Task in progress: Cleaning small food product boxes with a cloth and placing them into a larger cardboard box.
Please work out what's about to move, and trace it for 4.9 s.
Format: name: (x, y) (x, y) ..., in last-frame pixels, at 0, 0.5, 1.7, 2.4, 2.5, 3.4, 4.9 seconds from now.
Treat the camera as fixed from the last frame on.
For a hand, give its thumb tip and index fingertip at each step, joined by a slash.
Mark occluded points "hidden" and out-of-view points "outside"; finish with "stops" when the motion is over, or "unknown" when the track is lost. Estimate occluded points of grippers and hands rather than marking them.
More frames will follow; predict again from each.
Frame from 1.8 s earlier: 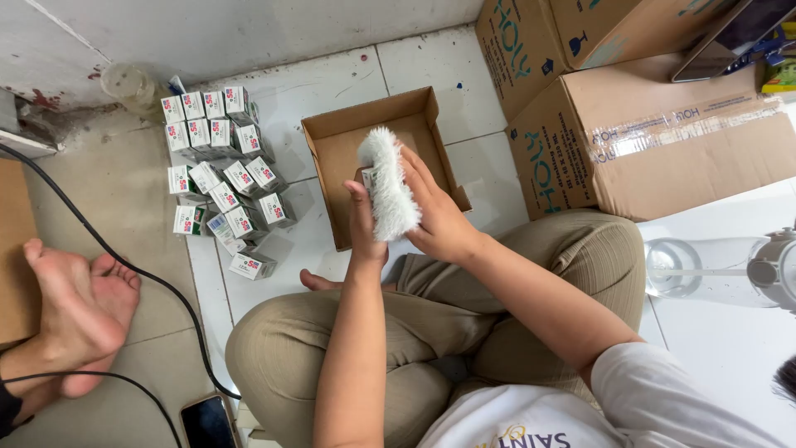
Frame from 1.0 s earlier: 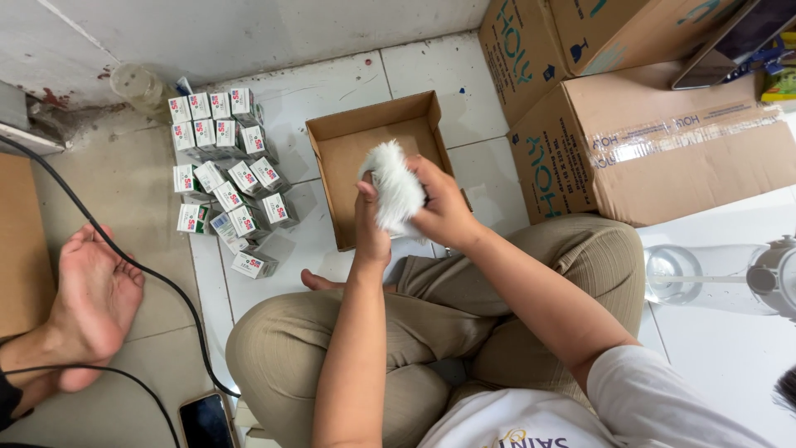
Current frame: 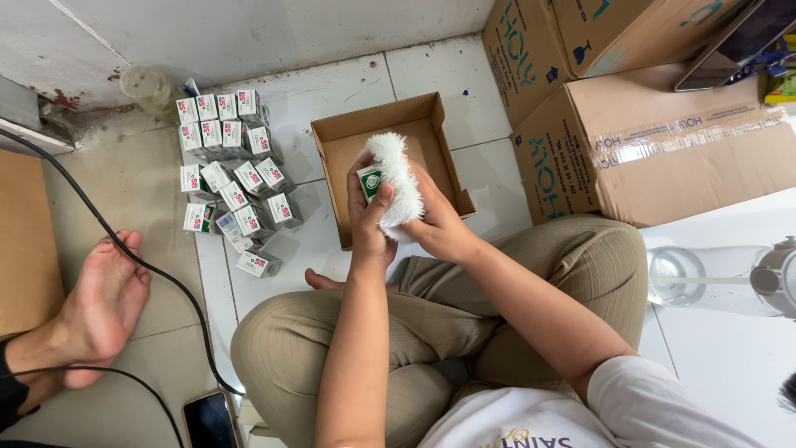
fluffy white cloth: (397, 180) (370, 184) (382, 183) (395, 170) (398, 164) (396, 172) (401, 199)
small green and white carton: (373, 189) (331, 188) (346, 186) (385, 209) (395, 214) hidden (350, 195)
left hand: (390, 180)/(371, 153) (349, 192)/(356, 179) (366, 190)/(368, 171) (365, 186)/(394, 158) (372, 193)/(398, 162) (385, 195)/(394, 174) (308, 185)/(345, 156)
right hand: (392, 208)/(388, 161) (707, 99)/(726, 82) (588, 129)/(588, 108) (400, 196)/(394, 154) (405, 182)/(397, 156) (388, 211)/(397, 167) (440, 246)/(439, 175)

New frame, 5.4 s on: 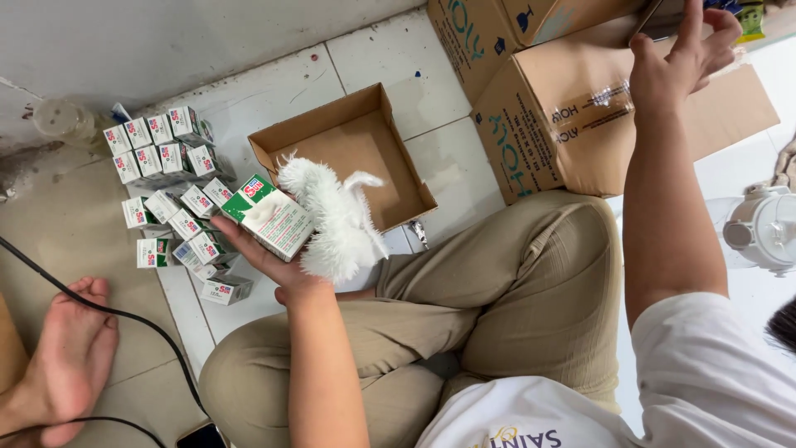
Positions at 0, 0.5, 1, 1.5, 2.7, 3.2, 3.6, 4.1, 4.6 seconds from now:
left hand: (216, 219)/(248, 184) (215, 221)/(232, 182) (214, 220)/(237, 183) (215, 219)/(237, 183) (212, 220)/(236, 188) (213, 221)/(233, 183) (212, 221)/(234, 184) (213, 221)/(241, 181) (212, 220)/(236, 187)
right hand: (641, 43)/outside (640, 49)/(691, 11) (630, 53)/(680, 8) (643, 41)/(687, 7) (624, 64)/(665, 31) (620, 61)/(661, 33) (623, 63)/(663, 32) (630, 55)/(685, 16) (650, 33)/outside

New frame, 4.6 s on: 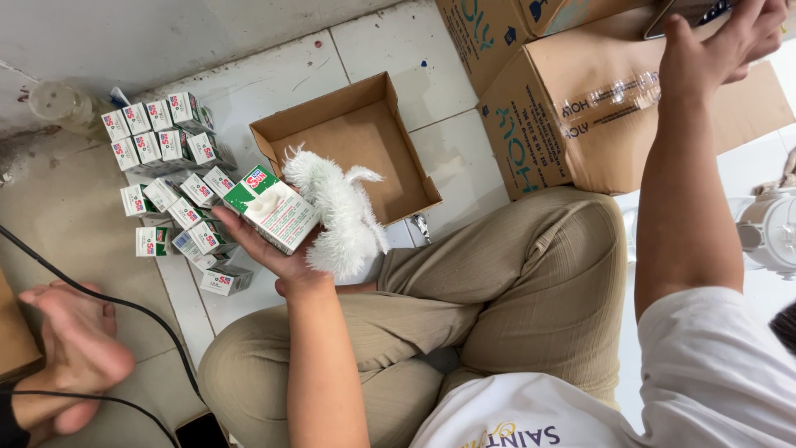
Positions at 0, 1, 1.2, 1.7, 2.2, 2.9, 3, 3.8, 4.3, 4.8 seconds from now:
fluffy white cloth: (338, 213) (360, 220) (356, 221) (373, 221) (336, 186) (366, 183) (347, 211) (336, 210) (422, 190) (401, 204)
small green and white carton: (271, 210) (295, 210) (289, 212) (310, 209) (321, 216) (349, 232) (331, 220) (248, 217) (365, 215) (365, 233)
left hand: (215, 211)/(239, 178) (240, 208)/(295, 186) (236, 211)/(292, 193) (264, 207)/(307, 183) (288, 209)/(330, 173) (314, 199)/(364, 173) (296, 198)/(349, 171) (198, 227)/(250, 192) (324, 209)/(381, 176) (341, 198)/(378, 151)
right hand: (671, 25)/outside (642, 70)/(658, 48) (644, 51)/(680, 22) (370, 240)/(364, 200) (331, 230)/(313, 181) (365, 228)/(343, 186) (348, 268)/(326, 220) (523, 130)/(526, 108) (390, 258)/(376, 184) (348, 266)/(339, 155)

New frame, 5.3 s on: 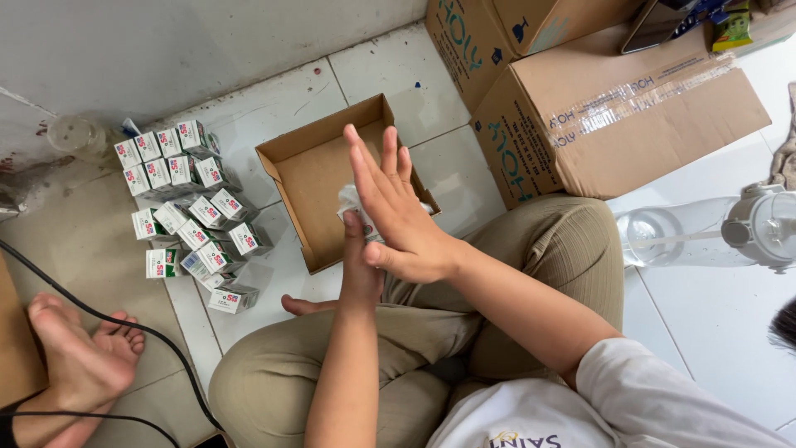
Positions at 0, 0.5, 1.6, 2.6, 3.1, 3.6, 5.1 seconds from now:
fluffy white cloth: (357, 212) (358, 229) (358, 230) (357, 232) (359, 232) (359, 234) (345, 217)
small green and white carton: (320, 236) (280, 229) (293, 224) (292, 223) (295, 223) (294, 224) hidden
left hand: (348, 208)/(377, 171) (239, 237)/(260, 199) (246, 228)/(271, 194) (245, 228)/(270, 191) (247, 226)/(279, 192) (247, 229)/(276, 193) (302, 214)/(334, 181)
right hand: (363, 261)/(348, 151) (416, 212)/(411, 160) (636, 64)/(671, 19) (631, 68)/(691, 18) (627, 64)/(690, 14) (631, 58)/outside (339, 277)/(321, 201)

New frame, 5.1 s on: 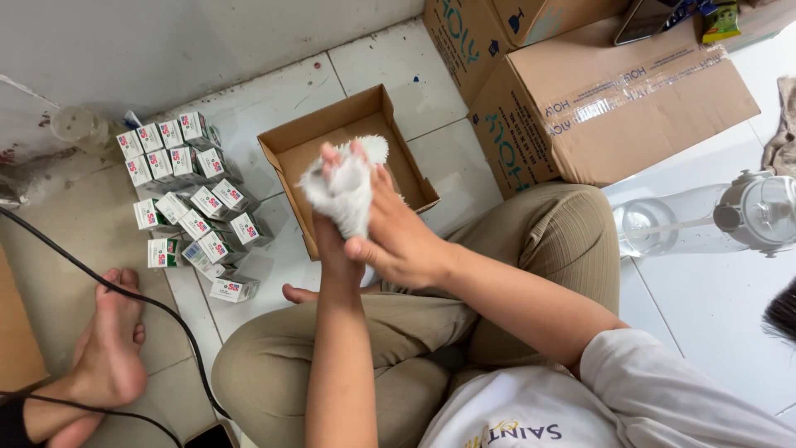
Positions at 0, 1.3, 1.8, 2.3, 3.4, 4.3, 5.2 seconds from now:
fluffy white cloth: (348, 189) (347, 193) (374, 197) (359, 181) (388, 185) (366, 206) (384, 208)
small green and white carton: hidden (365, 242) (370, 242) (363, 228) (371, 203) hidden (334, 193)
left hand: (305, 194)/(336, 164) (327, 197)/(367, 172) (329, 196)/(377, 167) (317, 192)/(354, 163) (323, 192)/(373, 182) (358, 207)/(345, 183) (377, 210)/(361, 189)
right hand: (343, 248)/(325, 175) (362, 202)/(334, 167) (376, 201)/(359, 175) (364, 179)/(360, 191) (395, 176)/(379, 155) (420, 230)/(408, 212) (622, 27)/outside

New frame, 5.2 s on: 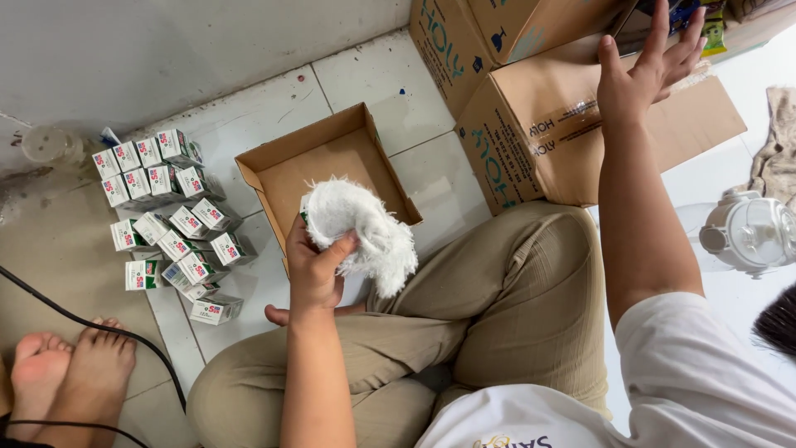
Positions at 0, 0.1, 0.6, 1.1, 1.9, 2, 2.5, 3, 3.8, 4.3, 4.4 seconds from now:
fluffy white cloth: (359, 230) (358, 239) (352, 230) (333, 242) (334, 235) (335, 232) (358, 229) (348, 232) (337, 233) (327, 192) (335, 186)
small green and white carton: (307, 217) (303, 220) hidden hidden hidden hidden (303, 216) (288, 216) (310, 217) (324, 218) (327, 213)
left hand: (352, 234)/(336, 210) (345, 228)/(333, 211) (339, 240)/(327, 208) (327, 234)/(322, 226) (298, 220)/(311, 229) (301, 220)/(313, 224) (348, 246)/(328, 206) (332, 240)/(324, 209) (307, 213)/(313, 194) (298, 221)/(311, 194) (310, 215)/(312, 200)
right hand: (605, 40)/outside (600, 40)/(656, 1) (604, 48)/(677, 14) (586, 63)/(657, 14) (598, 74)/(666, 34) (598, 70)/(666, 33) (597, 63)/(669, 25) (595, 52)/(660, 21) (544, 99)/(571, 75) (335, 195)/(314, 164) (343, 187)/(326, 159)

